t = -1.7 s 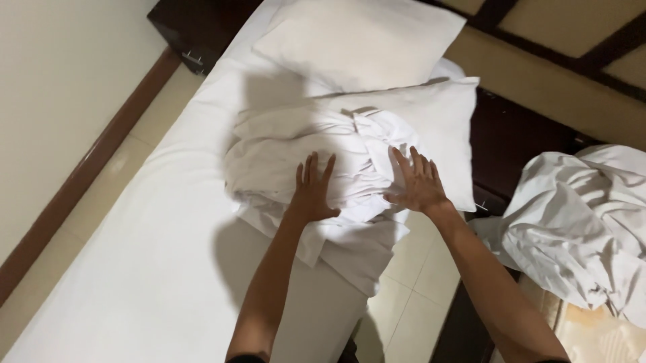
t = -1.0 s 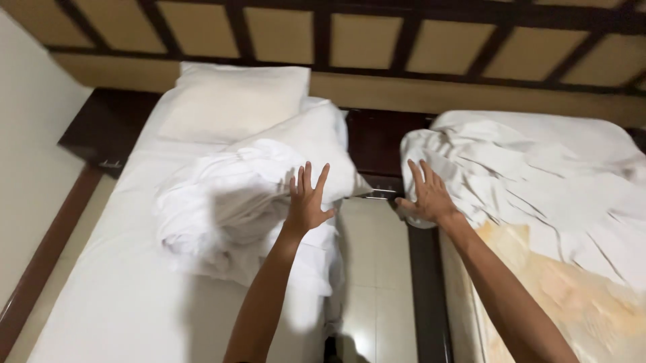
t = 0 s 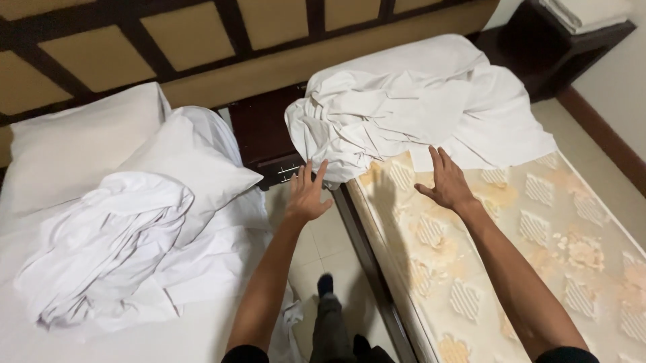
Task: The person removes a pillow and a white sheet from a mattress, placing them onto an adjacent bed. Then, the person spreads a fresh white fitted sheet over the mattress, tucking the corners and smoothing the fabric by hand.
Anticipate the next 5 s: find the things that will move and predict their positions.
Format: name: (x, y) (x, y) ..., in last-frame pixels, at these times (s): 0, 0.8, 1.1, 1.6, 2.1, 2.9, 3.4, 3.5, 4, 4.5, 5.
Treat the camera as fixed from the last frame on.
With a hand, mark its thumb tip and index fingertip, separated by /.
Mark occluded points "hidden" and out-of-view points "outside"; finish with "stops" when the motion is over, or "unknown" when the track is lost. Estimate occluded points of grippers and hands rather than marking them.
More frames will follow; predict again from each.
white bed sheet: (414, 109) (414, 109) (414, 109) (378, 194) (383, 199) (385, 202) (388, 201) (384, 200) (393, 112) stops
left hand: (331, 202)/(324, 160) (374, 219)/(359, 190) (392, 232)/(367, 200) (377, 228)/(378, 218) (374, 234)/(376, 230) (383, 244)/(384, 237) (387, 241)/(387, 238) (387, 242)/(387, 238) (387, 258)/(385, 237) (403, 262)/(397, 236) (424, 307)/(417, 276)
right hand: (415, 187)/(433, 147) (404, 218)/(398, 183) (403, 209)/(395, 185) (423, 206)/(412, 200) (424, 229)/(419, 221) (434, 239)/(428, 229) (437, 240)/(431, 231) (437, 240)/(431, 232) (443, 262)/(449, 240) (468, 275)/(481, 249) (512, 326)/(533, 295)

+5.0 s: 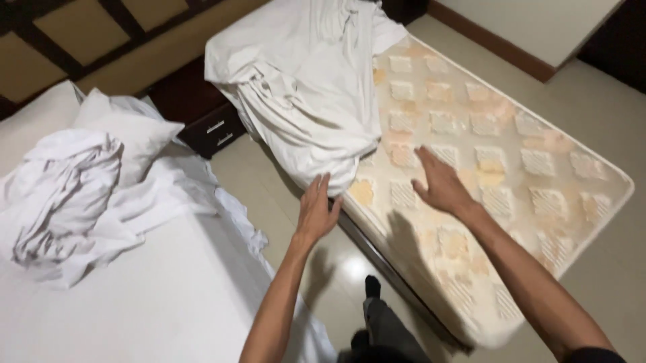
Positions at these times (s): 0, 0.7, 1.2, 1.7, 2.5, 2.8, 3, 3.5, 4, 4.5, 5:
left hand: (339, 199)/(325, 174) (488, 213)/(474, 179) (567, 218)/(546, 186) (583, 185)/(565, 155) outside outside outside outside outside outside outside
right hand: (414, 183)/(419, 149) (572, 228)/(590, 187) outside outside outside outside outside outside outside outside outside

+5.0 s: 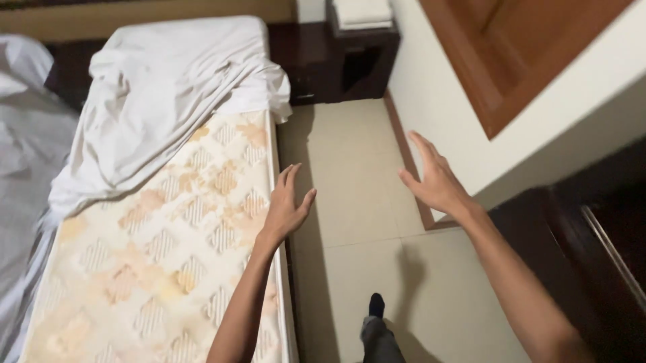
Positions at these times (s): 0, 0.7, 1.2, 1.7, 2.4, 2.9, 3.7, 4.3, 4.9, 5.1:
white bed sheet: (170, 101) (170, 101) (170, 101) (170, 101) (218, 106) (220, 111) (256, 109) (265, 114) stops
left hand: (313, 191)/(297, 164) (274, 120)/(259, 102) (267, 122)/(255, 107) (266, 133)/(266, 117) (267, 117)/(265, 108) (265, 130)/(266, 127) (267, 137)/(266, 132) (264, 139)/(265, 135) stops
right hand: (400, 172)/(413, 131) (330, 81)/(333, 56) (293, 88)/(294, 73) (284, 117)/(287, 101) (285, 119)/(283, 104) (293, 123)/(288, 119) (292, 135)/(289, 129) (289, 135)/(285, 130) (285, 134)/(280, 130) (284, 131)/(279, 128)

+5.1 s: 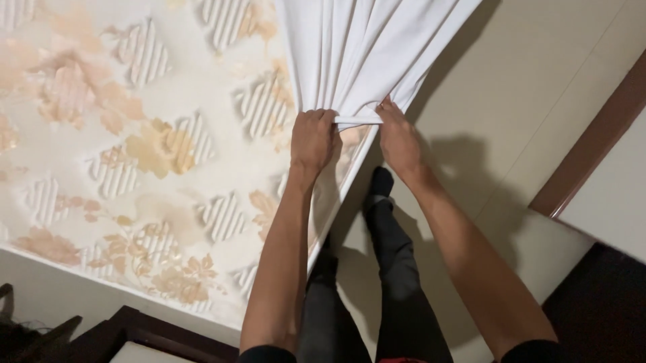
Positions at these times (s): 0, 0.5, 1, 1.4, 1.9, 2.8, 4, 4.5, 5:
white bed sheet: (361, 50) (357, 56) (360, 59) (392, 30) (433, 17) outside outside outside outside
left hand: (333, 127)/(335, 120) (344, 132)/(340, 124) (348, 141)/(338, 66) (359, 148)/(356, 71) (373, 134)/(372, 72) (399, 5)/outside (419, 39)/(400, 3) (394, 24)/(389, 19) (402, 39)/(398, 15)
right hand: (385, 122)/(379, 106) (386, 121)/(381, 104) (372, 135)/(398, 59) (387, 141)/(411, 59) (402, 143)/(431, 60) (404, 18)/outside (451, 30)/(445, 7) (446, 28)/(441, 6) (444, 24)/(448, 0)

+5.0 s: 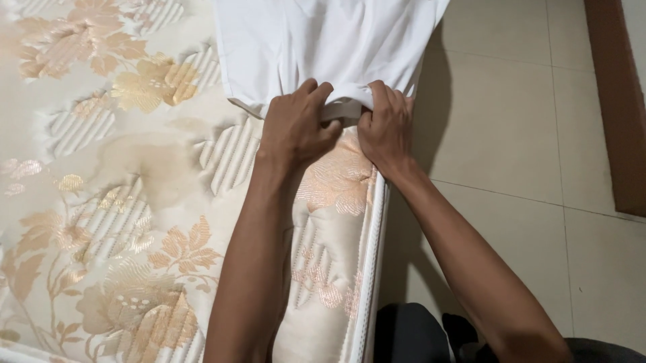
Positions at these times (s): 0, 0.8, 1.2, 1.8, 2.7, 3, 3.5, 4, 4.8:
white bed sheet: (325, 48) (317, 72) (319, 77) (317, 79) (320, 92) (318, 93) (319, 68) (301, 78) (328, 100)
left hand: (332, 121)/(325, 104) (316, 133)/(304, 124) (318, 149)/(317, 128) (312, 145)/(314, 133) (331, 140)/(314, 112) (326, 152)/(320, 110) (326, 141)/(321, 106) (329, 134)/(318, 102) (308, 173)/(298, 132)
right hand: (371, 111)/(368, 94) (363, 119)/(367, 98) (375, 138)/(366, 118) (387, 140)/(369, 120) (359, 147)/(362, 99) (350, 157)/(360, 112) (346, 153)/(362, 98) (356, 149)/(359, 116) (375, 159)/(397, 129)

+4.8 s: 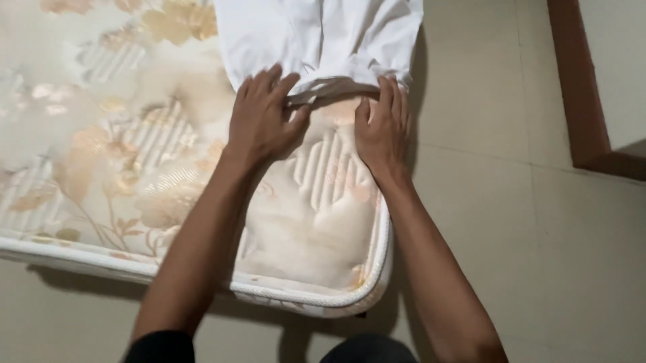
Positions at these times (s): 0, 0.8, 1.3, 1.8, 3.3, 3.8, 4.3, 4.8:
white bed sheet: (321, 42) (290, 41) (280, 40) (278, 36) (273, 53) (277, 57) (276, 65) (268, 68)
left hand: (304, 110)/(294, 75) (319, 93)/(319, 88) (317, 100)/(302, 100) (288, 112)/(287, 86) (289, 109)/(296, 96) (279, 109)/(282, 93) (308, 134)/(281, 110) (288, 138)/(284, 102)
right hand: (364, 103)/(383, 75) (355, 95)/(341, 75) (368, 111)/(353, 78) (364, 121)/(367, 100) (358, 144)/(346, 111) (373, 137)/(362, 112) (377, 147)/(367, 118) (365, 151)/(365, 121)

